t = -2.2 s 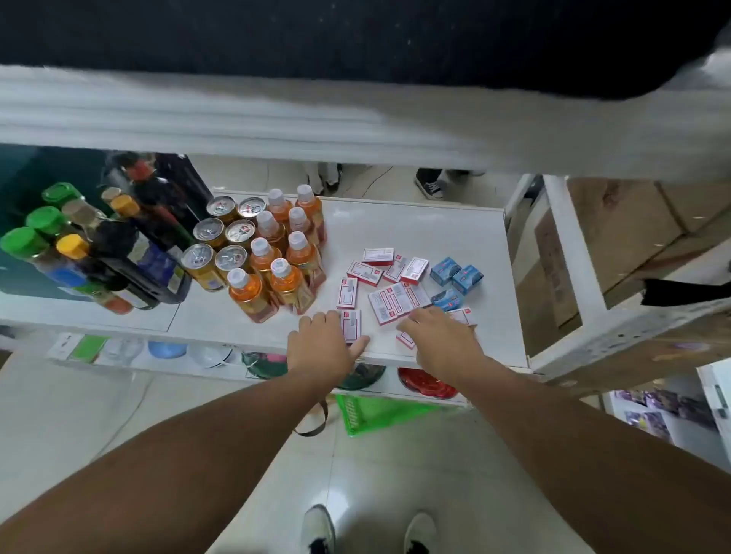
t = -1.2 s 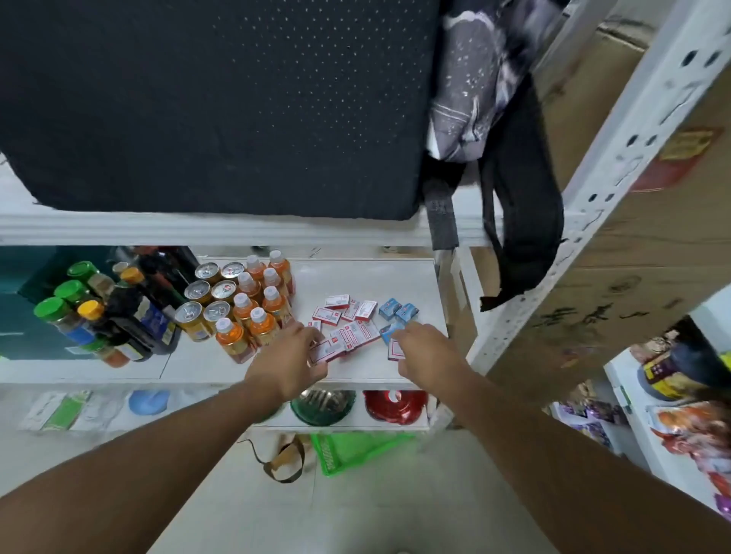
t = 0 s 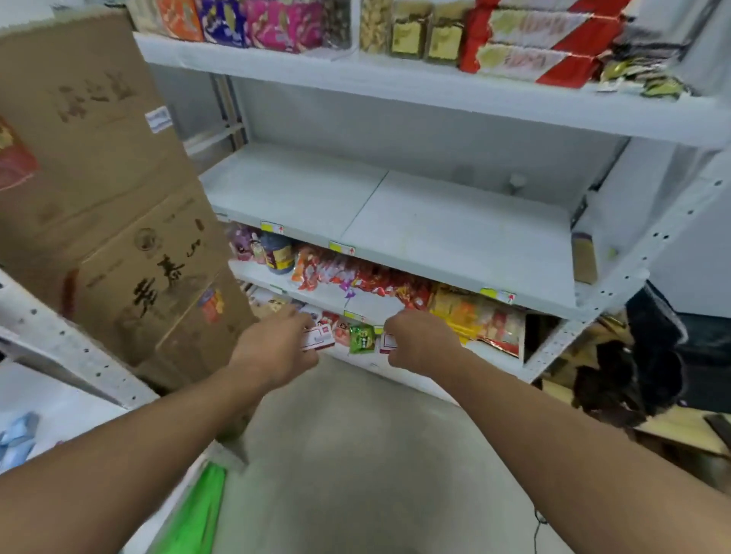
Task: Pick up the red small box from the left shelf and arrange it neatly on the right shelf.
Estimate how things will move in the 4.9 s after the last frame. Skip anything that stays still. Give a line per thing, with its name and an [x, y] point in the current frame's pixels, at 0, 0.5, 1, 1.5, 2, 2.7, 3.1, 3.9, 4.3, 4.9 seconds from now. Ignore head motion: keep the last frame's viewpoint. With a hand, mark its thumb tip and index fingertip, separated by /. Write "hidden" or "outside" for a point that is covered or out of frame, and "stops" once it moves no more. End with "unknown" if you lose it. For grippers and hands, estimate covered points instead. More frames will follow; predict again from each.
small red and white box: [318, 337] [405, 284] [392, 240] [387, 220] [410, 213] [424, 220] stops
small red and white box: [388, 342] [454, 309] [438, 270] [434, 255] [442, 253] [432, 256] [414, 248] [417, 239] [422, 233] [422, 227]
left hand: [321, 354]/[317, 330] [401, 298]/[395, 277] [389, 252]/[389, 239] [386, 231]/[390, 220] [404, 220]/[408, 212] [415, 228]/[425, 215] [383, 240]/[392, 228] [403, 213]/[400, 217] [410, 199]/[412, 218] [407, 196]/[406, 199]
right hand: [395, 352]/[396, 341] [454, 316]/[460, 304] [442, 271]/[442, 268] [428, 250]/[431, 245] [445, 247]/[442, 239] [434, 248]/[433, 241] [415, 241]/[416, 235] [435, 222]/[432, 219] [440, 216]/[428, 218] [437, 201]/[434, 206]

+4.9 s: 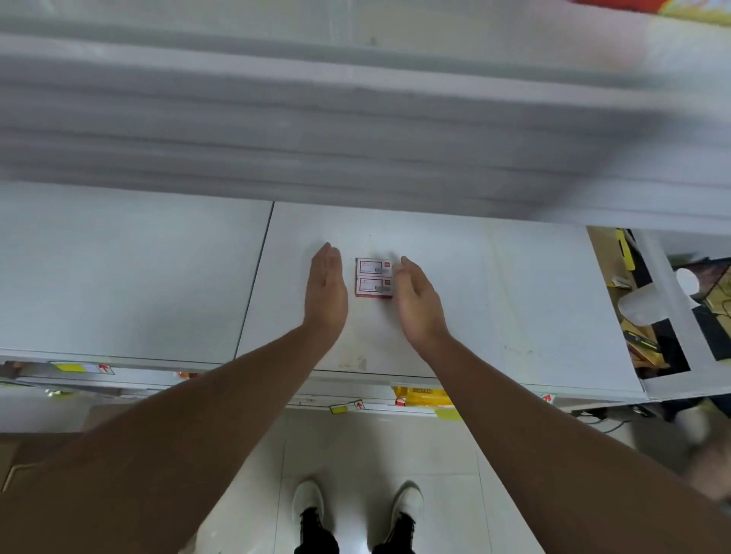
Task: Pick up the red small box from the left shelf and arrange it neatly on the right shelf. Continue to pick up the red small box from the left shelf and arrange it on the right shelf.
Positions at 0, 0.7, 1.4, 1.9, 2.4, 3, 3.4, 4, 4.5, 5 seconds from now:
left hand: [338, 255]/[336, 249] [337, 356]/[310, 324] outside outside outside unknown
right hand: [402, 264]/[393, 262] [392, 376]/[399, 325] outside/[273, 518] outside outside unknown

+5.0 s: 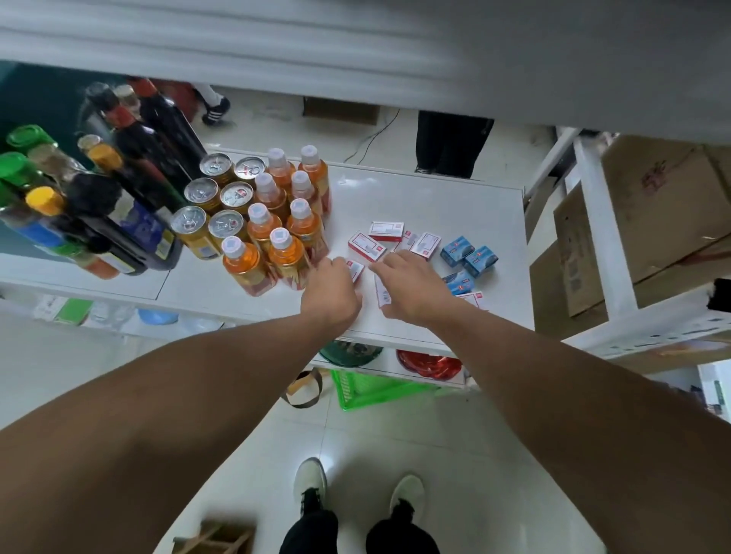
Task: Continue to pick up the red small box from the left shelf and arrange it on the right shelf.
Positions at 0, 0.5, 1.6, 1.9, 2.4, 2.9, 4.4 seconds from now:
small red and white box: [353, 270] [354, 293] outside outside outside outside outside
small red and white box: [383, 292] [422, 311] outside outside outside outside outside
left hand: [355, 287]/[344, 266] [352, 323]/[349, 306] outside outside outside outside outside
right hand: [382, 308]/[374, 267] [430, 337]/[432, 294] outside outside outside outside outside

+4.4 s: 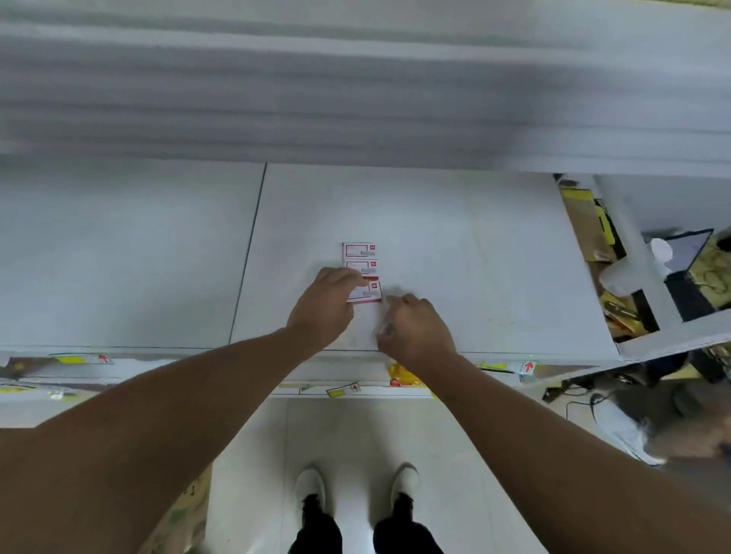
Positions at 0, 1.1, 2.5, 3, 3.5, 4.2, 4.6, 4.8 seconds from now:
small red and white box: [365, 290] [363, 290] [362, 259] stops
small red and white box: [385, 323] [366, 312] [361, 278] stops
left hand: [343, 306]/[362, 283] [339, 309]/[345, 292] [340, 296]/[330, 270] [333, 350]/[309, 310] [261, 491]/[234, 442] outside outside outside
right hand: [389, 331]/[391, 310] [392, 292]/[383, 280] [385, 289]/[399, 271] [382, 353]/[393, 301] [336, 473]/[347, 388] outside outside outside

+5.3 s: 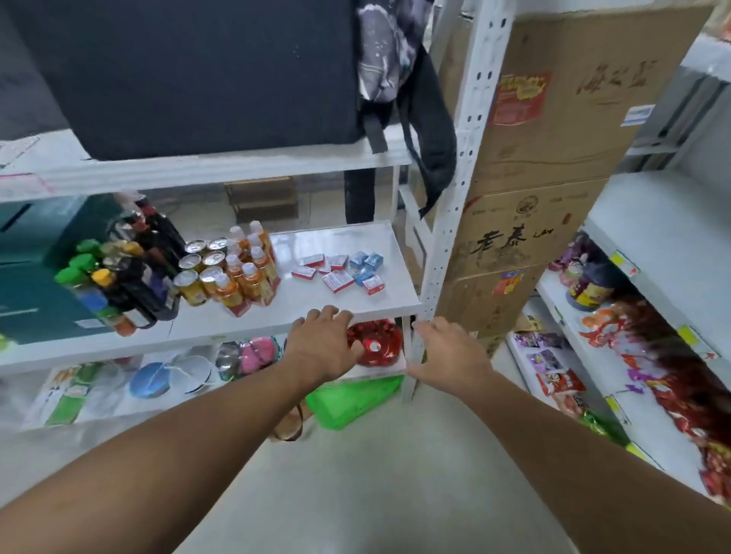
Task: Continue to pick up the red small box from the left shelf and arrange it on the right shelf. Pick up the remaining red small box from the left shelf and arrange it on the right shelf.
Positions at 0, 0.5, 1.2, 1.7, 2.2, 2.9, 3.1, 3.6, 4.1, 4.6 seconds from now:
small red and white box: [304, 272] [304, 272] [304, 272] [310, 272] [313, 279] [309, 270] [314, 268] [345, 281] [393, 324] [528, 397]
small red and white box: [338, 262] [338, 262] [338, 262] [339, 261] [340, 270] [349, 268] [353, 270] [386, 297] [430, 357] [581, 473]
left hand: [363, 341]/[349, 315] [282, 333]/[276, 312] [305, 290]/[298, 273] [302, 274]/[303, 259] [301, 268]/[302, 262] [304, 266]/[302, 259] [308, 266]/[305, 258] [332, 283]/[334, 272] [380, 325]/[385, 314] [508, 396]/[519, 384]
right hand: [405, 363]/[414, 327] [316, 350]/[332, 322] [344, 297]/[348, 277] [348, 271]/[343, 256] [345, 271]/[328, 257] [348, 259]/[345, 250] [353, 262]/[349, 251] [380, 294]/[381, 280] [421, 361]/[424, 349] [580, 487]/[592, 470]

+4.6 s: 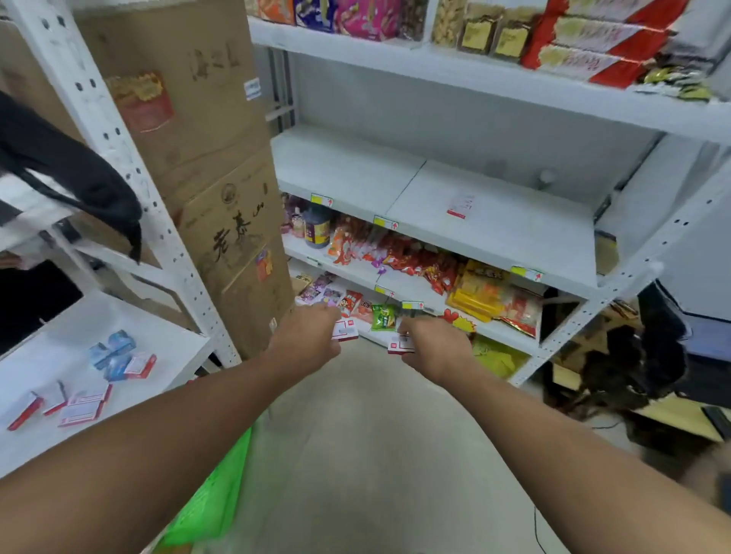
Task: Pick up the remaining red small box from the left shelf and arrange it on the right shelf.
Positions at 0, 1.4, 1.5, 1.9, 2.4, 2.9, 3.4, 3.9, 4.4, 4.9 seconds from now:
small red and white box: [464, 198] [464, 198] [464, 198] [464, 198] [464, 198] [464, 198] [464, 198] [464, 198] [467, 185] [470, 171]
small red and white box: [461, 202] [461, 202] [461, 202] [461, 202] [461, 202] [461, 202] [461, 202] [461, 202] [465, 193] [467, 182]
small red and white box: [459, 207] [459, 207] [459, 207] [459, 207] [459, 207] [459, 207] [459, 207] [459, 207] [461, 198] [464, 187]
small red and white box: [457, 212] [457, 212] [457, 212] [457, 212] [457, 212] [457, 212] [457, 212] [457, 212] [459, 203] [462, 192]
small red and white box: [345, 329] [438, 238] [435, 237] [439, 223] [457, 213] [458, 213] [456, 212] [457, 211] [458, 204] [461, 196]
small red and white box: [401, 343] [480, 248] [478, 244] [476, 228] [476, 223] [466, 228] [453, 217] [456, 212] [458, 207] [459, 203]
left hand: [335, 340]/[334, 327] [427, 246]/[429, 239] [423, 244]/[426, 238] [429, 227]/[433, 222] [450, 218]/[453, 210] [449, 218]/[454, 208] [433, 225]/[441, 217] [451, 210]/[458, 206] [457, 192]/[458, 198] [456, 185]/[456, 196]
right hand: [407, 350]/[404, 335] [479, 261]/[482, 253] [477, 257]/[480, 247] [476, 239]/[477, 234] [477, 232]/[475, 227] [470, 237]/[468, 229] [457, 230]/[458, 218] [463, 213]/[465, 207] [466, 203]/[466, 202] [468, 197]/[467, 194]

